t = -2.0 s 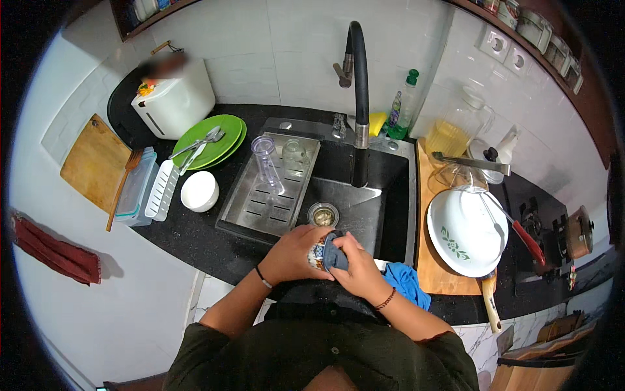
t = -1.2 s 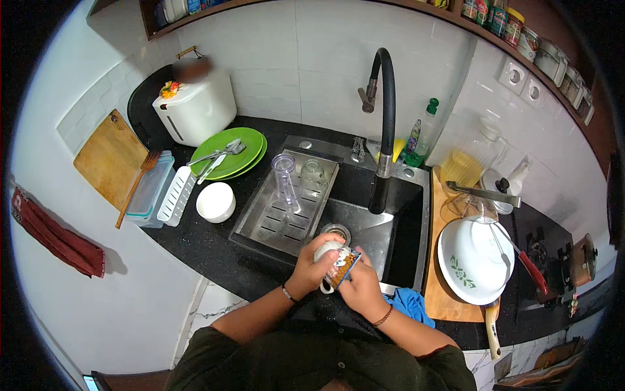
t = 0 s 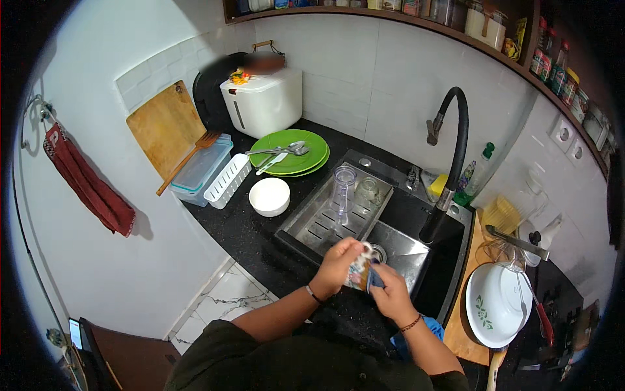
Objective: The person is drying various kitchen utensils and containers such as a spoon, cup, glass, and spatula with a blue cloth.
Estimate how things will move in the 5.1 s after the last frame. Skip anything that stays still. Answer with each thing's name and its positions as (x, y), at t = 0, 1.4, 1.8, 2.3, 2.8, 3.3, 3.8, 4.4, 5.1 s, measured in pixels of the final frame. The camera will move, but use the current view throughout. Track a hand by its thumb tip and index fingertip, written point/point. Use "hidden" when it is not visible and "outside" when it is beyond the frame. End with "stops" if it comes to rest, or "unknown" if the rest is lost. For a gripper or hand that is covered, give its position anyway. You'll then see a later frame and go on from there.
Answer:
white patterned mug: (359, 269) (351, 218) stops
gray-blue cloth with yellow patch: (375, 279) (419, 281) (421, 283) (422, 283) (425, 284) (386, 286) (323, 272) (307, 245) (299, 245)
small white bowl: (270, 196) (270, 196) (270, 196) (270, 196) (270, 196) (272, 197) (289, 215) (317, 240) (318, 236)
left hand: (359, 245)/(363, 249) (363, 214)/(354, 211) (368, 208)/(363, 204) (362, 209)/(359, 209) (356, 211)/(350, 209) (261, 193)/(258, 202) (269, 214)/(274, 200) (300, 224)/(310, 220) (300, 220)/(309, 214)
right hand: (373, 282)/(371, 268) (407, 283)/(422, 267) (411, 286)/(428, 271) (413, 288)/(429, 272) (417, 289)/(433, 273) (376, 289)/(394, 273) (312, 275)/(329, 259) (304, 261)/(309, 242) (293, 251)/(299, 237)

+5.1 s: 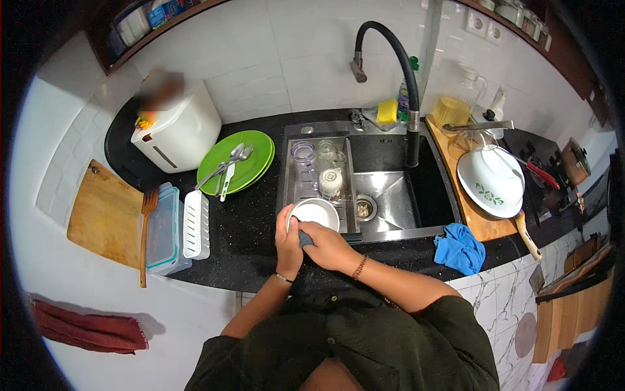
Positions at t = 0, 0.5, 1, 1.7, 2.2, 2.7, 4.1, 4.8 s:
gray-blue cloth with yellow patch: (306, 239) (314, 239) (319, 219) (306, 219) (302, 218) (298, 214) (320, 258) (409, 246)
small white bowl: (313, 221) (316, 216) (315, 211) (311, 208) (313, 207) (312, 205) (309, 210) (309, 210)
white perforated plastic basket: (196, 225) (196, 225) (196, 225) (195, 227) (196, 223) (198, 221) (230, 252) (390, 229)
left hand: (291, 217)/(292, 206) (297, 206)/(303, 202) (255, 240)/(257, 232) (214, 254)/(198, 244) (210, 250)/(203, 244) (209, 250)/(203, 247) (238, 295)/(237, 292) (368, 259)/(343, 237)
right hand: (304, 249)/(300, 232) (324, 248)/(314, 236) (319, 235)/(312, 215) (300, 231)/(308, 217) (291, 230)/(307, 216) (287, 226)/(306, 215) (318, 267)/(311, 243) (399, 253)/(403, 236)

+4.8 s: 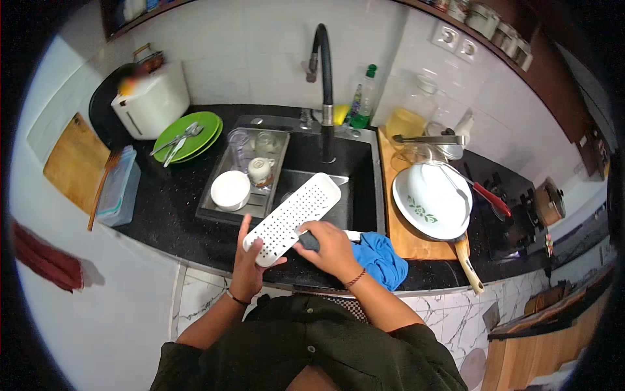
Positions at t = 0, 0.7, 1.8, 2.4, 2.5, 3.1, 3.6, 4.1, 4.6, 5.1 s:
gray-blue cloth with yellow patch: (310, 240) (288, 218) (287, 223) (294, 217) (292, 220) (279, 239) (302, 231) (321, 209) (327, 201) (341, 208)
white perforated plastic basket: (292, 219) (313, 208) (307, 215) (285, 220) (286, 222) (302, 230) (292, 235) (283, 225) (288, 227) (288, 217)
left hand: (257, 240)/(247, 217) (258, 216)/(268, 211) (258, 222)/(266, 216) (248, 223)/(257, 216) (249, 224)/(257, 217) (256, 222)/(266, 219) (272, 250)/(267, 250) (252, 225)/(249, 242) (246, 221)/(259, 232) (238, 220)/(264, 218)
right hand: (298, 245)/(305, 229) (273, 250)/(271, 236) (283, 239)/(275, 229) (300, 224)/(296, 213) (299, 228)/(295, 217) (280, 261)/(282, 236) (307, 252)/(305, 232) (308, 221)/(321, 203) (311, 218)/(324, 199) (326, 217)/(337, 203)

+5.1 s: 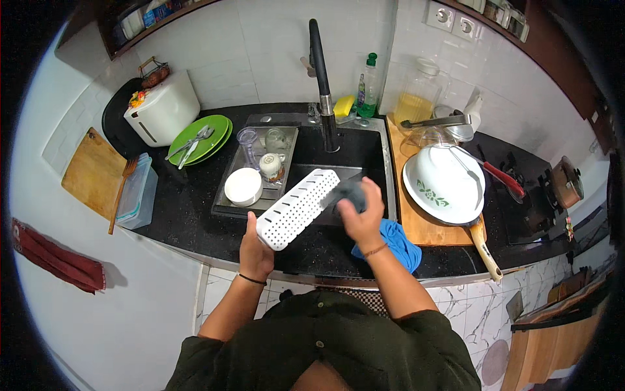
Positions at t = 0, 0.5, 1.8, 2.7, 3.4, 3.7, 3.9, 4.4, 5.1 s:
gray-blue cloth with yellow patch: (348, 195) (325, 198) (286, 242) (330, 226) (303, 236) (300, 229) (287, 254) (286, 250) (237, 205)
white perforated plastic basket: (298, 208) (299, 215) (305, 194) (299, 216) (306, 227) (289, 227) (303, 226) (254, 206) (220, 185)
left hand: (250, 214)/(275, 211) (259, 221)/(282, 217) (255, 220)/(284, 217) (267, 230)/(264, 209) (273, 238)/(274, 226) (260, 242)/(260, 226) (269, 244)/(270, 228) (226, 230)/(225, 216) (176, 214)/(182, 207)
right hand: (332, 205)/(343, 191) (310, 219)/(320, 199) (290, 263)/(280, 236) (319, 235)/(328, 214) (282, 265)/(279, 242) (288, 252)/(294, 226) (280, 276)/(283, 246) (277, 250)/(273, 217) (233, 222)/(231, 203)

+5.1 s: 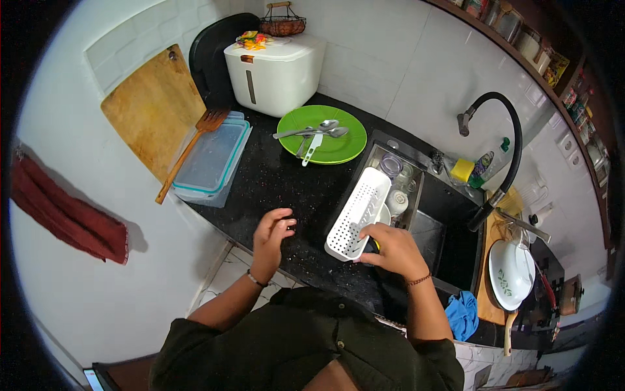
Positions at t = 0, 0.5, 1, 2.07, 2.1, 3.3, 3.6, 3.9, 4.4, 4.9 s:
gray-blue cloth with yellow patch: (374, 244) (362, 241) (364, 243) (373, 250) (374, 251) (487, 288) (485, 275) (457, 268) (450, 259) (467, 263)
white perforated plastic basket: (358, 213) (348, 195) (349, 193) (342, 192) stops
slotted wooden spatula: (191, 150) (193, 142) (197, 142) (190, 126) (189, 124) (403, 279) (421, 286) (413, 289) (412, 281) (410, 282)
left hand: (282, 221)/(289, 212) (168, 182)/(164, 173) (182, 180)/(174, 170) (171, 174)/(165, 167) (171, 173)/(164, 166) (369, 320)/(371, 306) (391, 324)/(392, 310) (392, 322)/(391, 308) (383, 318)/(382, 303) (382, 321)/(382, 309)
right hand: (361, 260)/(366, 238) (345, 230)/(353, 212) (350, 232)/(353, 207) (359, 244)/(362, 215) (359, 245)/(363, 217) (506, 281)/(501, 269) (490, 273)/(494, 262) (432, 289)/(442, 267) (437, 265)/(443, 248) (480, 252)/(478, 246)

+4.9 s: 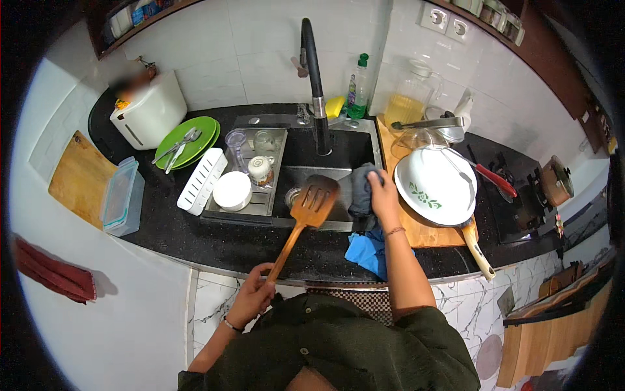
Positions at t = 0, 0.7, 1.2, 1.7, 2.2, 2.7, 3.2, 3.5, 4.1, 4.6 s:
gray-blue cloth with yellow patch: (363, 193) (295, 206) (294, 200) (299, 228) (284, 235) (275, 265) (279, 277) (304, 244) (256, 262) (222, 257)
slotted wooden spatula: (295, 236) (287, 240) (285, 237) (290, 208) (263, 215) (202, 226) (194, 230) (199, 231) (177, 208) (188, 204)
left hand: (273, 282)/(275, 270) (262, 271)/(287, 274) (263, 268)/(289, 272) (271, 249)/(291, 265) (261, 241)/(269, 244) (188, 220)/(205, 217) (167, 221)/(184, 215) (176, 216)/(190, 216) (157, 194)/(174, 192) (174, 188)/(191, 191)
right hand: (369, 175)/(370, 170) (301, 219)/(287, 204) (297, 218)/(289, 200) (300, 227)/(297, 217) (273, 246)/(276, 227) (265, 280)/(265, 252) (271, 295)/(267, 268) (291, 246)/(294, 228) (240, 273)/(249, 255) (208, 268)/(220, 252)

